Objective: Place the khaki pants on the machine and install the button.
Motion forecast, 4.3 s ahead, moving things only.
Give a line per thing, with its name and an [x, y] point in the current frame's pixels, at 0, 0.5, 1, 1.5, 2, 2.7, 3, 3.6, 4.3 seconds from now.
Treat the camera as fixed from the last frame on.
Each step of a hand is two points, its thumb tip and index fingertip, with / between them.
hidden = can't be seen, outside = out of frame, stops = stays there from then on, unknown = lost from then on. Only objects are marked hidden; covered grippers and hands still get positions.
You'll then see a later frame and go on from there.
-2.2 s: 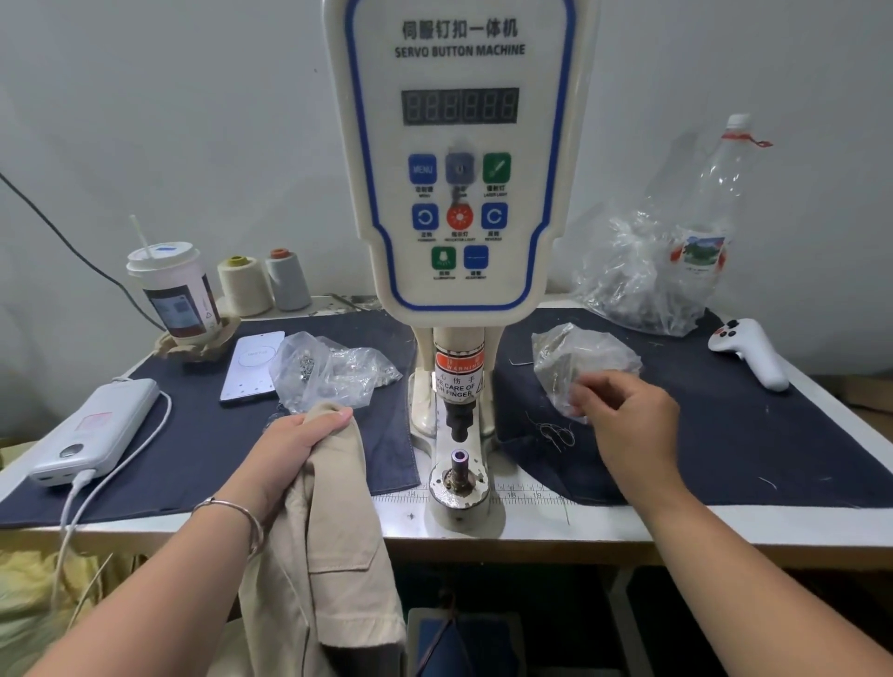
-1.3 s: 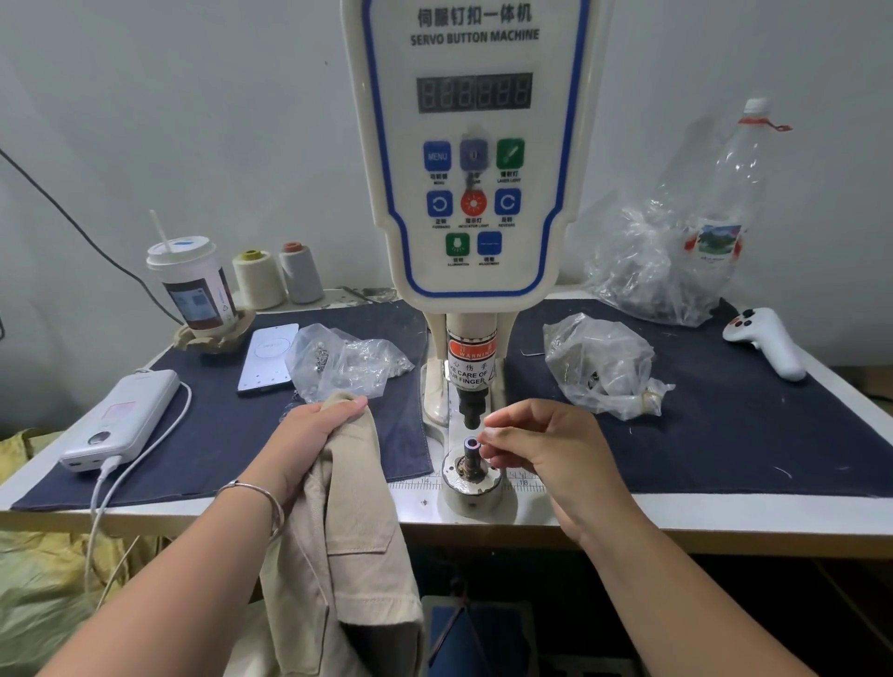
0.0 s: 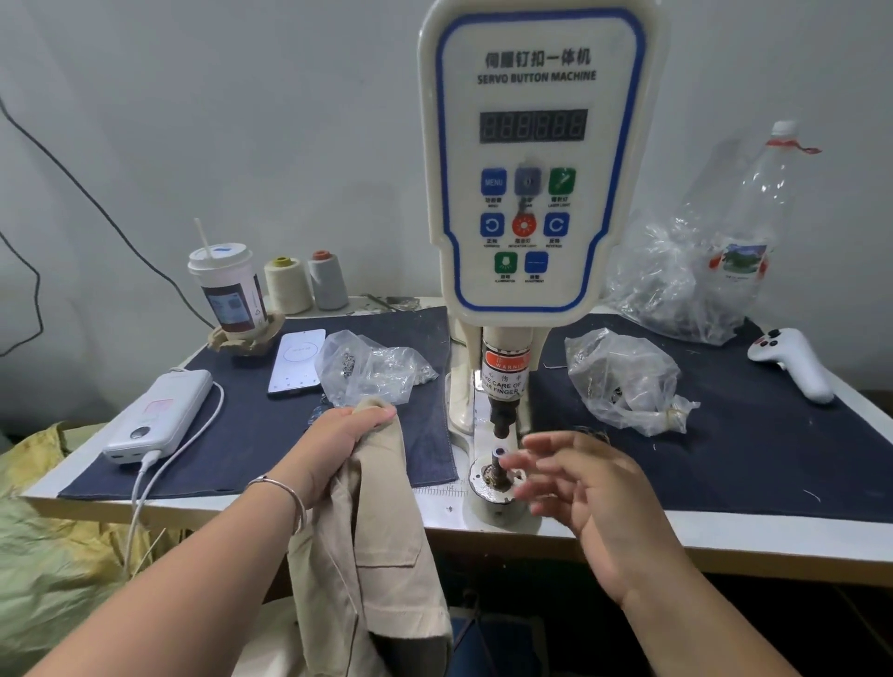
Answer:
khaki pants: [370, 544] [347, 552] [343, 533] [344, 534] [346, 534] [347, 532] [351, 543] [350, 525] [355, 518]
left hand: [397, 408]/[386, 431] [368, 430]/[370, 446] [363, 428]/[345, 444] [365, 426]/[353, 446] [364, 425]/[352, 446] [363, 426]/[354, 444] [366, 425]/[351, 442] [371, 427]/[361, 447] [371, 431]/[359, 455]
right hand: [536, 465]/[520, 446] [368, 376]/[352, 362] [363, 368]/[366, 367] [370, 370]/[371, 364] [366, 367]/[369, 372] [370, 362]/[368, 366] [376, 356]/[375, 362] [471, 506]/[466, 504] [606, 452]/[604, 453]

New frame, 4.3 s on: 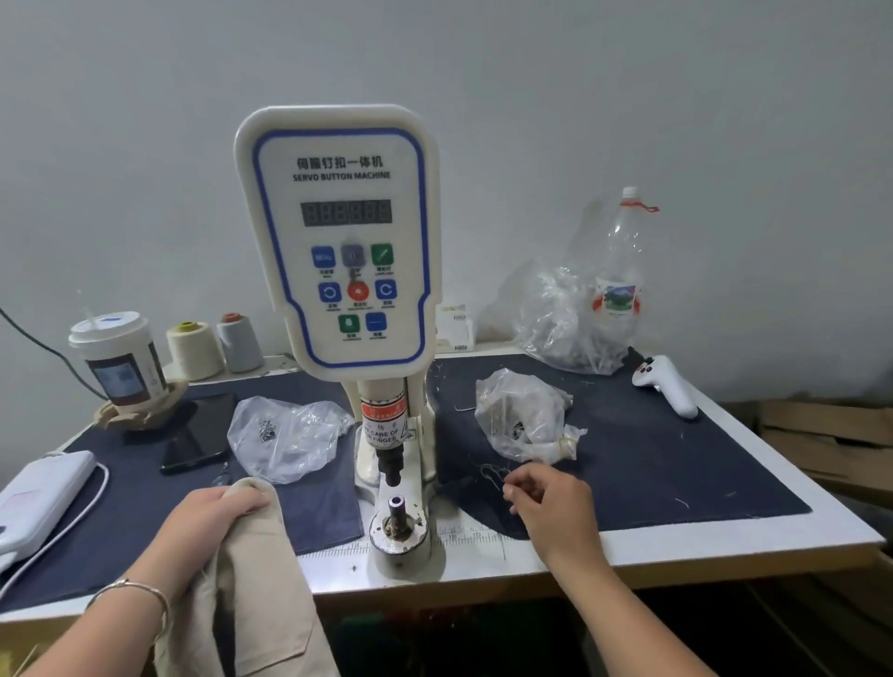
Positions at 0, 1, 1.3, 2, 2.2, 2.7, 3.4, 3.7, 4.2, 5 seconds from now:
khaki pants: [251, 593] [256, 619] [258, 622] [238, 648] outside outside outside outside [424, 640] [404, 629]
small metal rivet: [505, 484] [391, 491] [394, 489] hidden hidden hidden hidden hidden hidden hidden
left hand: [269, 494]/[258, 522] [268, 492]/[250, 510] [268, 492]/[245, 512] [267, 519]/[269, 535] [288, 551]/[304, 572] [311, 589]/[322, 565] outside [407, 624]/[396, 624] [374, 513]/[356, 529] [359, 510]/[351, 527]
right hand: [505, 485]/[502, 486] [387, 492]/[391, 493] [394, 492]/[396, 492] [423, 490]/[422, 488] [335, 616]/[328, 605] [434, 673]/outside [466, 643]/[485, 629] [494, 602]/[492, 594] [444, 493]/[450, 496] [440, 494]/[451, 509]

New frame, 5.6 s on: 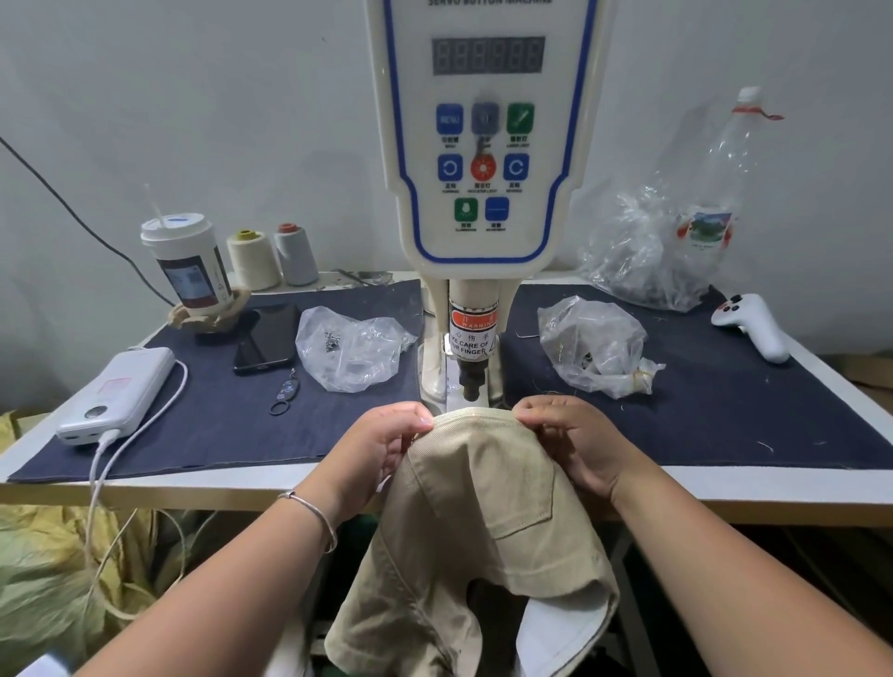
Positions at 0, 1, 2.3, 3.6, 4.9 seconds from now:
khaki pants: [474, 537] [480, 539] [692, 553] outside outside
left hand: [430, 427]/[428, 439] [448, 449]/[435, 458] outside/[509, 656] unknown
right hand: [514, 416]/[523, 431] [550, 449]/[547, 461] outside outside [719, 508]/[724, 524]

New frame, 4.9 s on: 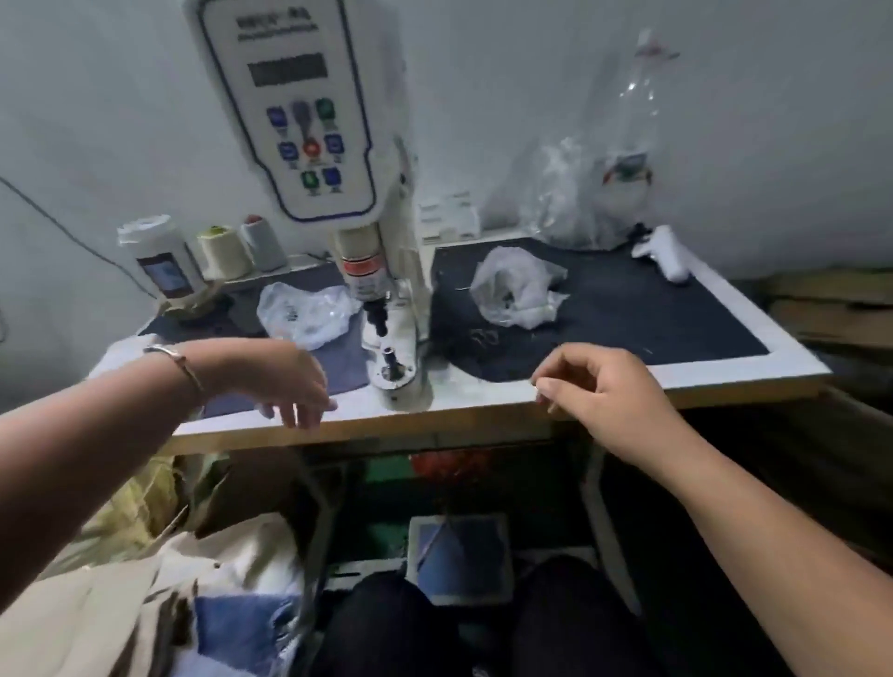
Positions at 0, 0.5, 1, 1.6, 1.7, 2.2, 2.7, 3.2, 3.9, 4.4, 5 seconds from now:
khaki pants with red arrow sticker: hidden outside outside outside outside [706, 516] [327, 476] [239, 427] [317, 434] [322, 423] [323, 433]
left hand: [335, 406]/[317, 424] outside outside outside outside [627, 359]/[630, 387] [190, 446]/[203, 457] [254, 337]/[262, 348] [288, 347]/[282, 375] [287, 352]/[287, 371] [285, 354]/[282, 373]
right hand: [538, 383]/[536, 392] outside outside outside outside outside/[873, 424] [383, 428]/[381, 410] [515, 298]/[500, 299] [496, 303]/[499, 307] [507, 295]/[510, 303] [382, 334]/[381, 339]

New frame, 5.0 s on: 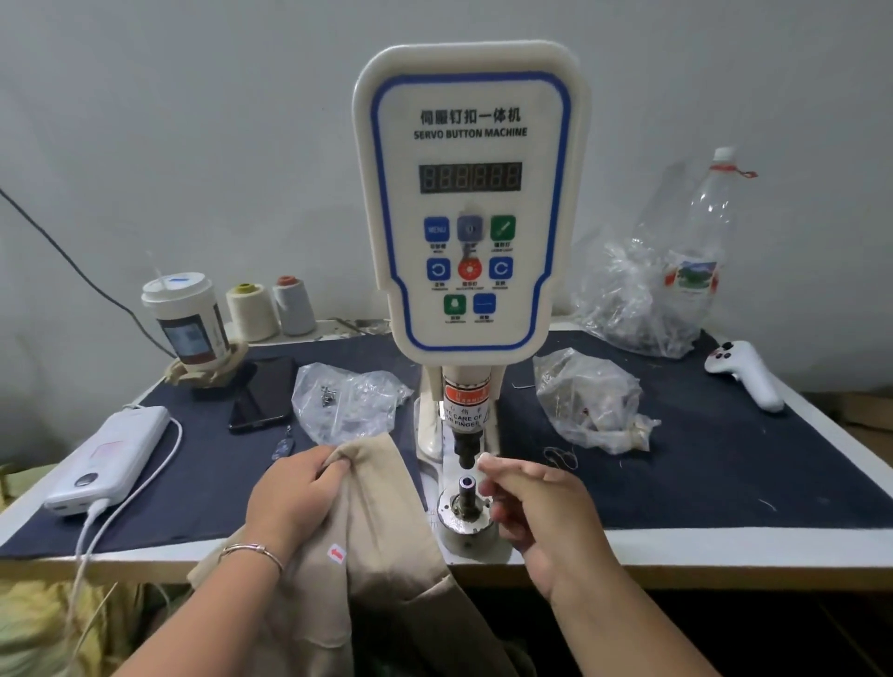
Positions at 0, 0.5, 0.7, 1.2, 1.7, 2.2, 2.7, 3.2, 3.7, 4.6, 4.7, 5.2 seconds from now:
khaki pants with red arrow sticker: [370, 565] [371, 573] [373, 574] [369, 568] [345, 581] [347, 580] [349, 582] [348, 586] [349, 588] [336, 596] [346, 591] [367, 579]
small metal rivet: hidden hidden hidden hidden hidden hidden hidden hidden hidden [317, 428] [321, 464] [580, 477]
left hand: [336, 457]/[333, 484] [337, 455]/[333, 483] [338, 454]/[329, 483] [337, 451]/[333, 475] [339, 454]/[339, 466] [344, 453]/[341, 463] [342, 456]/[339, 467] [341, 457]/[329, 474] [343, 457]/[338, 467] [341, 461]/[327, 486] stops
right hand: [477, 464]/[474, 470] [466, 472]/[465, 476] [467, 474]/[467, 473] [431, 505]/[420, 506] [346, 391]/[344, 379] [333, 395]/[334, 378] [331, 394]/[327, 384] [332, 396]/[327, 390] [333, 389]/[333, 385] [319, 426]/[316, 439] [323, 462]/[318, 469] [581, 471]/[585, 491]

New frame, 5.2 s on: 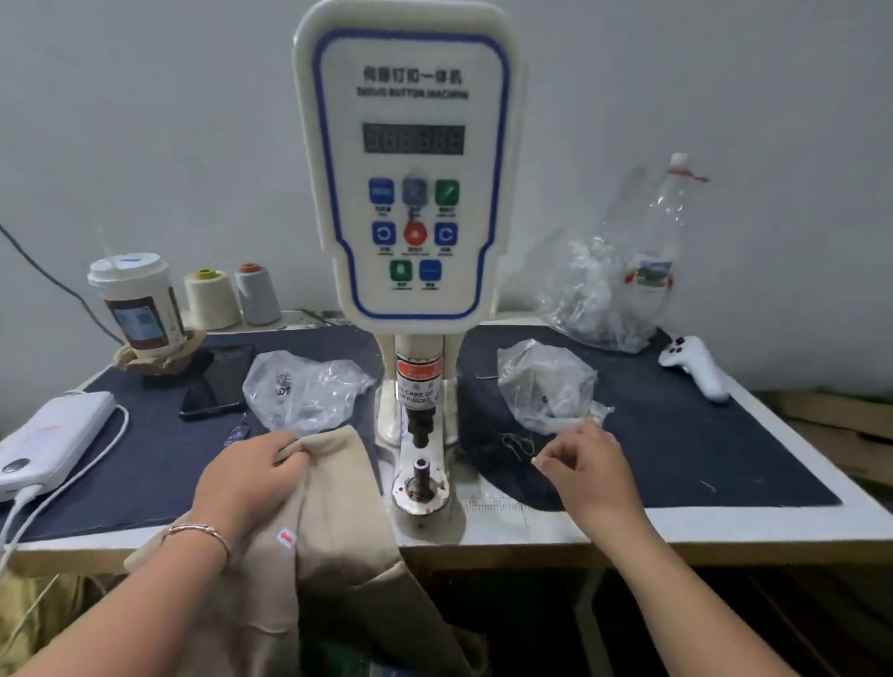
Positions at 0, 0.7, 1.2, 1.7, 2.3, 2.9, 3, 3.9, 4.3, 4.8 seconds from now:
khaki pants with red arrow sticker: [321, 565] [317, 568] [317, 571] [314, 577] [322, 577] [273, 641] [296, 664] outside outside [449, 631]
small metal rivet: [534, 459] [539, 465] [489, 459] [427, 452] [422, 454] hidden hidden hidden hidden hidden
left hand: [293, 445]/[287, 470] [298, 443]/[297, 462] [292, 444]/[281, 471] [292, 443]/[281, 469] [291, 443]/[278, 468] [370, 506]/[373, 525] [396, 494]/[399, 506] [355, 552]/[352, 555] [472, 639]/[453, 656] [400, 505]/[370, 525]
right hand: [536, 454]/[538, 473] [542, 469]/[542, 459] [532, 456]/[534, 464] [426, 453]/[433, 453] [421, 456]/[432, 453] [373, 651]/[374, 630] outside/[370, 633] [495, 652]/outside [461, 591]/[462, 628] [481, 479]/[487, 492]

